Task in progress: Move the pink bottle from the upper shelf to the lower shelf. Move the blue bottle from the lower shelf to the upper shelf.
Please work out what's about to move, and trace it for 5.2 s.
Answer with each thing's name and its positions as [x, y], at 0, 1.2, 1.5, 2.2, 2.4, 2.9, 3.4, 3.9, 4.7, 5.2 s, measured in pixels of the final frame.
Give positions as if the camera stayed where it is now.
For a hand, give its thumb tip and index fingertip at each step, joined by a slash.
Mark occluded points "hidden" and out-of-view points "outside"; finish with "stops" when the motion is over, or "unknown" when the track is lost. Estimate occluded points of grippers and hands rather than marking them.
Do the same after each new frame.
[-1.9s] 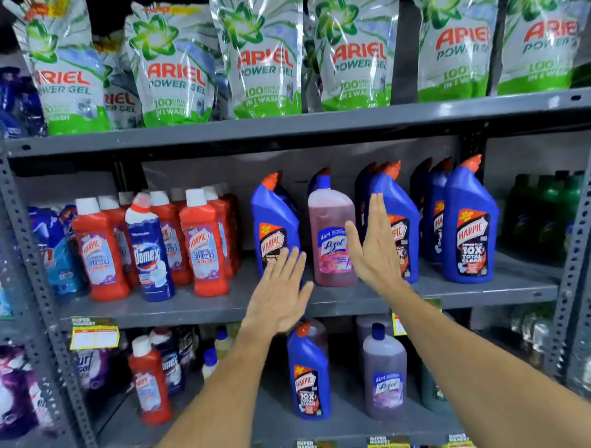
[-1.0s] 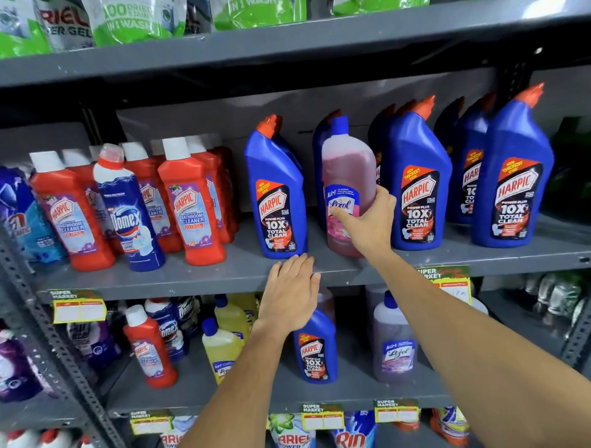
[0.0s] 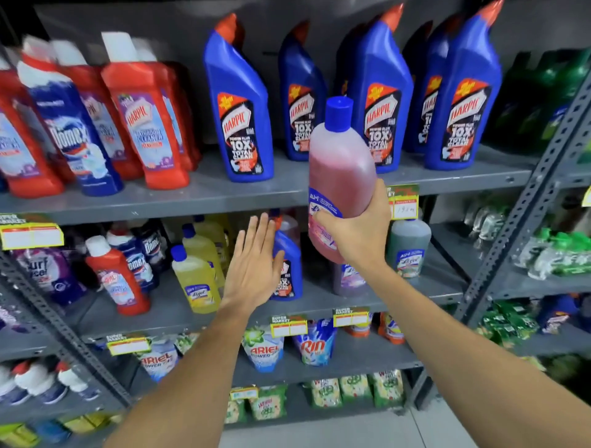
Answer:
pink Lizol bottle: [341, 183] [319, 258] [319, 254] [312, 256] stops
blue Harpic bottle with orange cap: [287, 264] [287, 264] [287, 264] [287, 264] [277, 256] [281, 266] [253, 212] [309, 89] [312, 111] [312, 110]
left hand: [279, 250]/[269, 222] [261, 314]/[253, 297] [262, 313]/[253, 296] [262, 314]/[253, 297] [262, 314]/[253, 297] [255, 310]/[244, 290] [208, 251]/[186, 228] [265, 198]/[244, 179] [256, 194]/[242, 182] [256, 194]/[241, 181]
right hand: [316, 209]/[353, 184] [308, 291]/[328, 276] [310, 288]/[328, 274] [274, 264]/[292, 233] [278, 268]/[288, 234] [274, 276]/[288, 249] [243, 227]/[256, 178] [293, 84]/[316, 37] [299, 175]/[331, 132] [306, 171]/[329, 139]

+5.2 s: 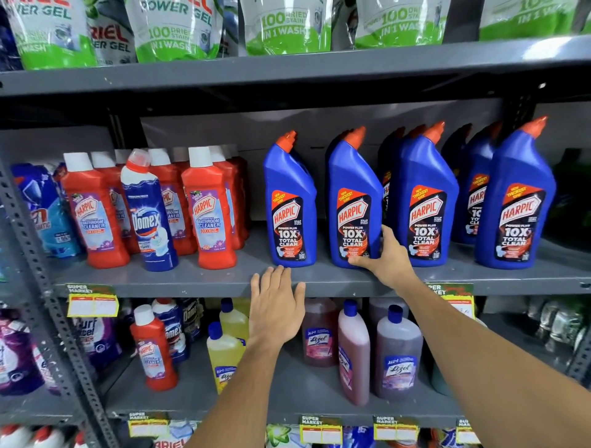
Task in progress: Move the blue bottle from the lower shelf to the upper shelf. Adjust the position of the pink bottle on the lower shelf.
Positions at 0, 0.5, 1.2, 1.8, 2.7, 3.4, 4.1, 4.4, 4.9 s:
pink Lizol bottle: [354, 354] [354, 354] [354, 354] [354, 354] [333, 350] [329, 347] stops
left hand: [298, 282]/[284, 266] [299, 282]/[285, 266] [299, 282]/[284, 259] [299, 400]/[288, 363] [283, 410]/[276, 386] stops
right hand: [349, 261]/[372, 230] [351, 260]/[372, 234] [353, 255]/[378, 232] [336, 353]/[366, 321] [327, 402]/[336, 378] [326, 401]/[338, 372] [330, 399]/[334, 369] [325, 397]/[335, 369] [324, 399]/[336, 373]

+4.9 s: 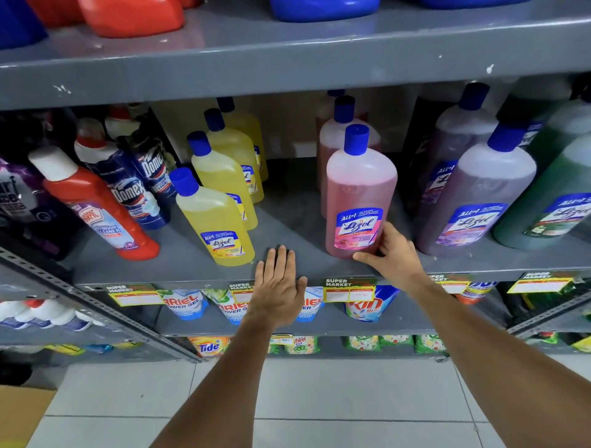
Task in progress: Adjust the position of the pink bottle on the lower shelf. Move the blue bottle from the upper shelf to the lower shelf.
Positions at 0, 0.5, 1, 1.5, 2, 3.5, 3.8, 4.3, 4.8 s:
dark blue Domex bottle: [17, 23] [17, 23] [17, 23] [17, 23] outside [69, 130] [141, 210] [161, 211] [171, 194]
left hand: [301, 275]/[290, 248] [300, 275]/[289, 248] [276, 267]/[244, 224] outside outside outside [64, 282]/[52, 251] [111, 287]/[101, 262] [119, 281]/[111, 256]
right hand: [354, 259]/[367, 230] [350, 257]/[367, 231] [346, 249]/[372, 205] outside outside outside [65, 258]/[76, 213] [133, 242]/[144, 213] [162, 219]/[183, 197]

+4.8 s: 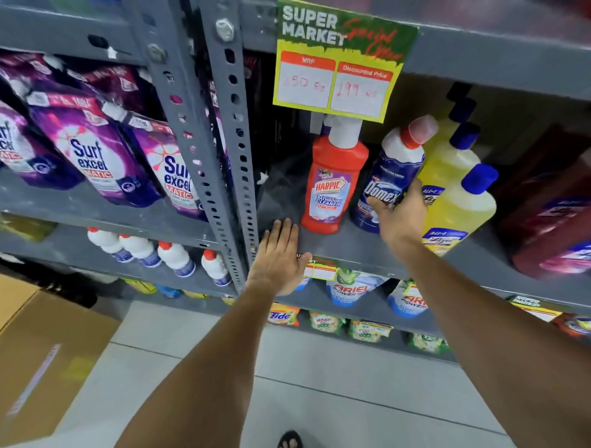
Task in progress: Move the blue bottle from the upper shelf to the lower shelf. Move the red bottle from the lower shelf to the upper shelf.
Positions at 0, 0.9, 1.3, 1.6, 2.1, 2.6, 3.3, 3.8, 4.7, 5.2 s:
dark blue Domex bottle: [391, 178] [416, 174] [416, 174] [416, 174] [416, 174] [416, 174] [416, 174] [416, 174] [416, 174] [389, 177]
red Harpic bottle with white cap: [332, 180] [333, 181] [353, 195] [388, 208] hidden outside outside outside outside outside
left hand: [306, 251]/[291, 223] [304, 251]/[290, 222] [304, 250]/[290, 221] [291, 250]/[275, 220] [386, 26]/outside [386, 22]/outside [383, 21]/outside [383, 24]/outside [325, 220]/[300, 167] [302, 249]/[286, 221]
right hand: [371, 200]/[396, 183] [323, 189]/[352, 154] [344, 208]/[364, 180] [383, 231]/[400, 189] unknown

